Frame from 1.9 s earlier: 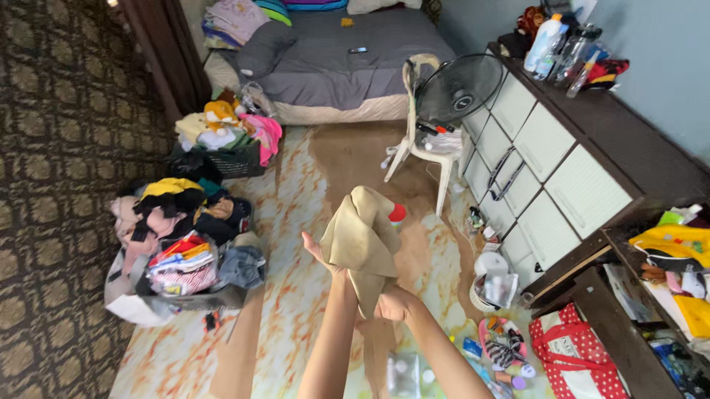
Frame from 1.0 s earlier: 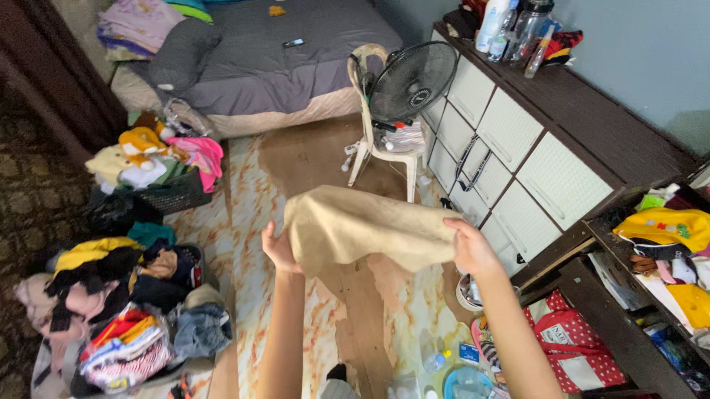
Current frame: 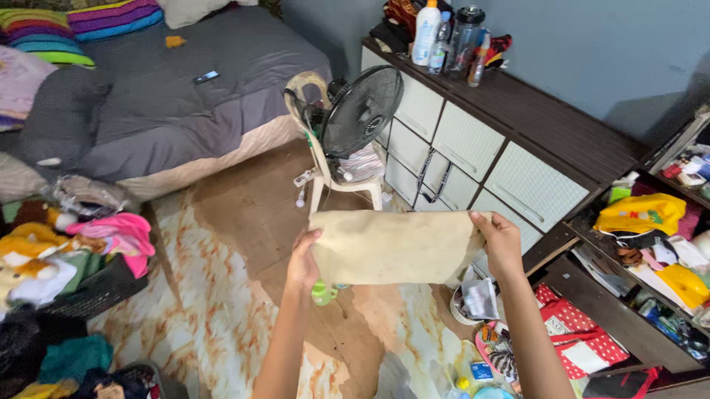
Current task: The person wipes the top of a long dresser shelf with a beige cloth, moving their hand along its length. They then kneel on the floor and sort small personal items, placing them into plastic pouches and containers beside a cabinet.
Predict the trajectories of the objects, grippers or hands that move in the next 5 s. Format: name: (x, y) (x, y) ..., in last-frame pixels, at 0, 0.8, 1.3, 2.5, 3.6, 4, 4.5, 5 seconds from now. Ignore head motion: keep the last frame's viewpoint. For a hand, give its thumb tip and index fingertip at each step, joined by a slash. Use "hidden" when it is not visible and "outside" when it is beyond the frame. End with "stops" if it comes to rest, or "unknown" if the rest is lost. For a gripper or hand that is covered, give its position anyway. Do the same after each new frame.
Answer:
beige cloth: (394, 247) (493, 177) (508, 177) (509, 130) (459, 120) (449, 113) (455, 112) (463, 110)
clear spray bottle with orange label: (478, 61) (478, 61) (478, 61) (478, 61) (478, 61) (483, 64) (520, 82) (538, 143)
left hand: (316, 230)/(320, 223) (424, 178)/(422, 170) (461, 147)/(465, 150) (505, 117)/(526, 117) (446, 108)/(456, 106) (437, 99)/(446, 98) (448, 100)/(458, 98) (462, 100)/(473, 99)
right hand: (475, 214)/(473, 221) (555, 168)/(558, 166) (567, 167)/(582, 154) (508, 119)/(515, 103) (487, 88)/(507, 77) (475, 84)/(491, 76) (527, 104)/(534, 98) (551, 161)/(549, 163)

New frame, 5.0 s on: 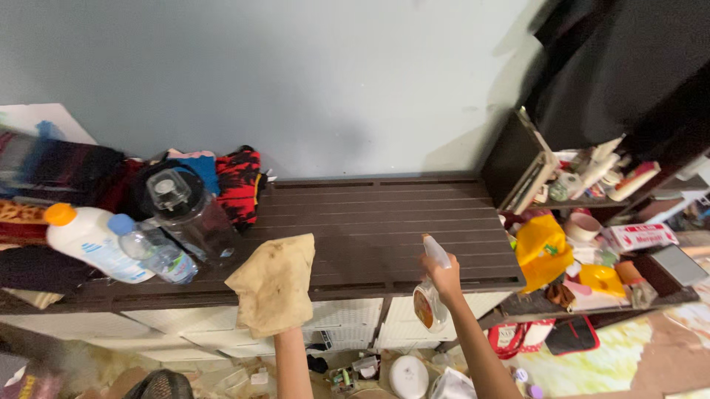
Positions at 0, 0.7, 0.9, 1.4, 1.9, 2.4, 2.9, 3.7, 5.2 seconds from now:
beige cloth: (274, 285) (305, 276) (315, 276) (340, 281) (343, 307) (282, 347) (238, 360) (266, 329) (313, 328)
clear spray bottle with orange label: (433, 290) (461, 317) (469, 314) (497, 319) (501, 321) (444, 311) (395, 305) (485, 302) (483, 364)
left hand: (259, 275)/(268, 254) (293, 263)/(303, 244) (305, 264)/(314, 244) (331, 271)/(338, 251) (331, 296)/(335, 274) (267, 339)/(269, 313) (221, 352)/(222, 324) (254, 316)/(259, 293) (303, 314)/(308, 293)
right hand: (426, 260)/(423, 262) (458, 280)/(452, 277) (467, 276)/(462, 278) (488, 278)/(483, 283) (473, 284)/(468, 287) (413, 286)/(415, 292) (365, 282)/(370, 285) (476, 263)/(474, 268) (458, 326)/(457, 332)

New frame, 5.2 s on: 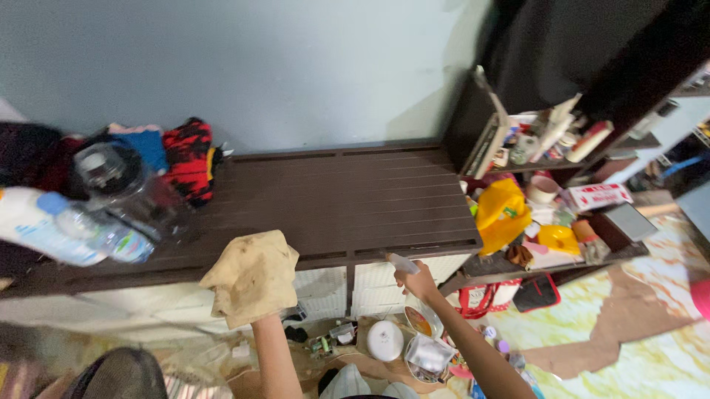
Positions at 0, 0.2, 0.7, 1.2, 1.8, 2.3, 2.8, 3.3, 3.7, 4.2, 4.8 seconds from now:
beige cloth: (253, 277) (232, 289) (173, 334) (149, 334) (179, 317) (194, 297) (231, 220) (262, 215) (232, 229) (218, 228) (249, 203)
clear spray bottle with orange label: (418, 304) (396, 298) (323, 290) (179, 246) (146, 233) (145, 235) (145, 235) (141, 232) (120, 239) (108, 246) (135, 233)
left hand: (242, 265)/(248, 246) (220, 276)/(225, 256) (158, 331)/(160, 309) (122, 318)/(138, 292) (146, 310)/(161, 291) (180, 285)/(192, 273) (223, 263)/(219, 255) (160, 235)/(113, 236) (137, 237)/(104, 238) (116, 237)/(99, 240) (137, 227)/(121, 227)
right hand: (397, 273)/(398, 278) (371, 271)/(371, 275) (291, 275)/(295, 279) (163, 249)/(167, 230) (135, 237)/(147, 219) (177, 279)/(165, 244) (228, 219)/(219, 197) (230, 223)/(227, 203) (193, 251)/(188, 232) (181, 246)/(169, 232) (217, 207)/(224, 193)

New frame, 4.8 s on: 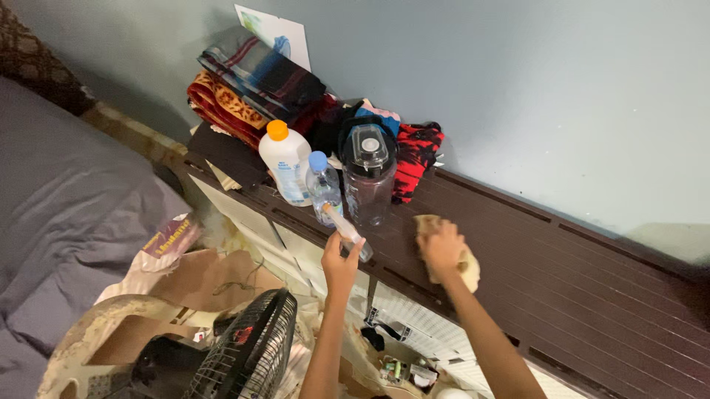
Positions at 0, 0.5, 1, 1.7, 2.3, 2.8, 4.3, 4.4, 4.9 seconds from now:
beige cloth: (450, 253) (430, 240) (425, 241) (445, 253) (447, 209) (445, 201) (485, 322) (488, 326) (430, 304)
clear spray bottle with orange label: (349, 235) (356, 224) (356, 221) (354, 230) stops
left hand: (362, 241)/(349, 232) (369, 234)/(351, 223) (368, 233)/(343, 214) (409, 239)/(401, 219) (415, 242)/(399, 218) (413, 240)/(396, 217) (406, 241)/(403, 221) (405, 241)/(403, 222) (407, 236)/(410, 226)
right hand: (418, 239)/(430, 228) (395, 229)/(404, 219) (393, 231)/(399, 217) (409, 241)/(413, 227) (415, 191)/(421, 179) (421, 170)/(432, 165) (451, 310)/(446, 288) (453, 317)/(448, 292) (386, 292)/(393, 279)

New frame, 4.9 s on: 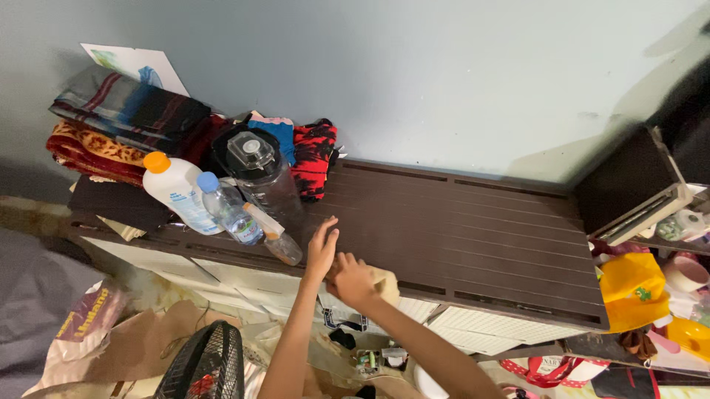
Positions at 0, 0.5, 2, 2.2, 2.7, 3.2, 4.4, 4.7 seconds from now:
beige cloth: (374, 285) (415, 303) (418, 242) (418, 222) (420, 208) (405, 266) (405, 211) (447, 217)
left hand: (335, 230)/(336, 220) (384, 243)/(387, 236) (353, 249)/(342, 231) (353, 250)/(342, 232) (349, 249)/(338, 232) (350, 249)/(337, 231) (360, 259)/(349, 240) (355, 257)/(347, 237)
right hand: (331, 288)/(335, 274) (372, 296)/(376, 278) (386, 235)/(383, 219) (389, 214)/(390, 201) (391, 195)/(393, 181) (362, 267)/(365, 262) (384, 188)/(390, 182) (434, 194)/(446, 191)

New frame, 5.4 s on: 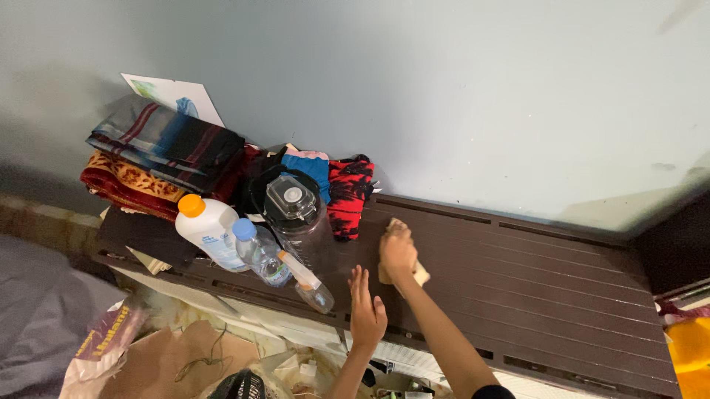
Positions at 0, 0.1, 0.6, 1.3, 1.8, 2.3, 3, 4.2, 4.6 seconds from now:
beige cloth: (402, 259) (390, 264) (432, 283) (406, 277) (390, 280) (399, 269) (406, 232) (425, 241) (435, 241)
left hand: (374, 295)/(362, 270) (376, 294)/(363, 271) (374, 299)/(363, 276) (375, 304)/(368, 284) (377, 298)/(362, 279) (379, 286)/(360, 266) (387, 292)/(365, 269) (386, 293)/(364, 271) (382, 296)/(361, 272)
right hand: (386, 234)/(399, 226) (368, 239)/(378, 233) (417, 260)/(429, 254) (392, 249)/(407, 239) (365, 274)/(360, 260) (376, 257)/(382, 247) (387, 212)/(396, 210) (413, 215)/(419, 216) (420, 220)/(417, 210)

